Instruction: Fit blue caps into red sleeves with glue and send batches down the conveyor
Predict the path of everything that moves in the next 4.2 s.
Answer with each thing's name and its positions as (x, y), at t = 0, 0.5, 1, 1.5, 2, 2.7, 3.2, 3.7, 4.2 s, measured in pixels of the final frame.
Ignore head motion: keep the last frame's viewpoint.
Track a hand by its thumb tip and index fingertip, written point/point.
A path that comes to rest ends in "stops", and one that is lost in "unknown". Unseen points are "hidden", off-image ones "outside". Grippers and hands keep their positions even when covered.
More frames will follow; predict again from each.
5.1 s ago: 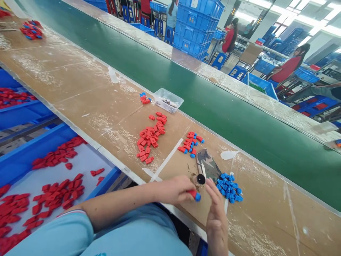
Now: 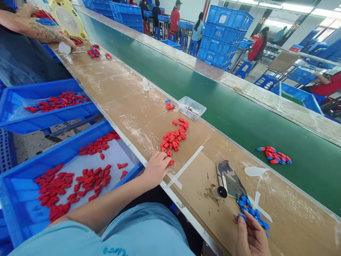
red plastic sleeve: (170, 163) (189, 177) (198, 180) (207, 188) (206, 190) (207, 192) (206, 197) (206, 200) (207, 201)
blue plastic cap: (241, 216) (239, 216) (237, 208) (228, 194) (225, 193) (215, 197) (211, 200) (212, 203) (213, 204)
left hand: (168, 166)/(170, 163) (187, 178)/(193, 180) (198, 183)/(203, 183) (205, 192)/(212, 190) (205, 193)/(214, 192) (206, 196)/(209, 195) (206, 200)/(208, 202) (209, 205)/(212, 205) (207, 205)/(211, 205)
right hand: (239, 217)/(242, 213) (235, 217)/(239, 212) (234, 211)/(237, 204) (230, 200)/(228, 194) (228, 199)/(225, 190) (217, 203)/(216, 197) (212, 205)/(210, 199) (211, 208)/(211, 203) (214, 210)/(212, 204)

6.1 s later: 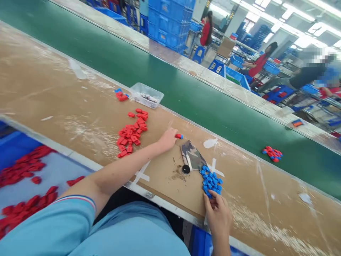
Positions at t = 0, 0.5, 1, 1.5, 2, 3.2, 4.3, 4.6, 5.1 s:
red plastic sleeve: hidden (125, 159) (138, 164) (150, 166) (165, 170) (170, 174) (170, 182) (171, 182) (176, 208)
blue plastic cap: hidden hidden hidden (200, 184) (197, 174) (194, 173) (177, 184) (179, 185) hidden
left hand: (176, 139)/(180, 137) (130, 160)/(132, 155) (140, 165)/(146, 165) (153, 168)/(158, 166) (166, 174)/(173, 170) (172, 177)/(175, 176) (174, 185)/(177, 185) (174, 186)/(177, 186) (178, 215)/(175, 216)

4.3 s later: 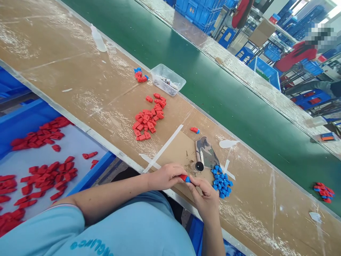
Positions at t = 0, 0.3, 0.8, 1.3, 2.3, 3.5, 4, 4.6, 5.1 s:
red plastic sleeve: (183, 177) (184, 177) (187, 204) (187, 209) (190, 188) (188, 125) stops
blue plastic cap: (188, 179) (189, 180) hidden hidden (190, 190) (193, 126) stops
red plastic sleeve: hidden hidden hidden hidden hidden hidden (165, 148) (174, 160) (182, 167)
blue plastic cap: hidden hidden hidden hidden hidden hidden hidden (210, 183) (204, 169)
left hand: (185, 180)/(188, 180) (186, 181)/(188, 181) (187, 210)/(183, 210) (188, 213)/(185, 215) (188, 188)/(190, 188) (153, 131)/(155, 130) (166, 153)/(170, 150) (172, 162)/(178, 162) (183, 171)/(188, 168)
right hand: (190, 183)/(187, 179) (188, 185)/(188, 180) (203, 194)/(188, 176) (198, 194)/(184, 181) (197, 194)/(197, 188) unknown

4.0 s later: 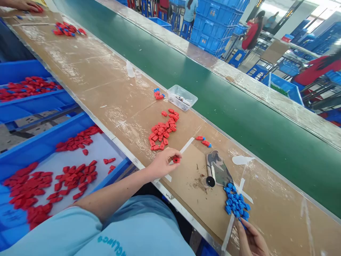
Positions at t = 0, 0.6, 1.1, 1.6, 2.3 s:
red plastic sleeve: (176, 159) (184, 172) (192, 180) stops
blue plastic cap: hidden (223, 202) (215, 185) (213, 184) (208, 190)
left hand: (177, 163)/(181, 161) (183, 174)/(188, 175) (193, 184)/(199, 182) stops

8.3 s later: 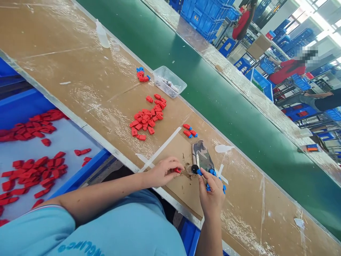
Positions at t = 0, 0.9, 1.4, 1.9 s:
red plastic sleeve: (177, 170) (179, 171) (178, 173) (176, 179)
blue plastic cap: (199, 172) (195, 175) (184, 176) (181, 182)
left hand: (177, 173)/(183, 172) (177, 175)/(181, 173) (179, 176)/(182, 175) (179, 182)/(180, 182)
right hand: (201, 176)/(199, 170) (195, 179)/(196, 173) (184, 180)/(184, 175) (181, 185)/(180, 181)

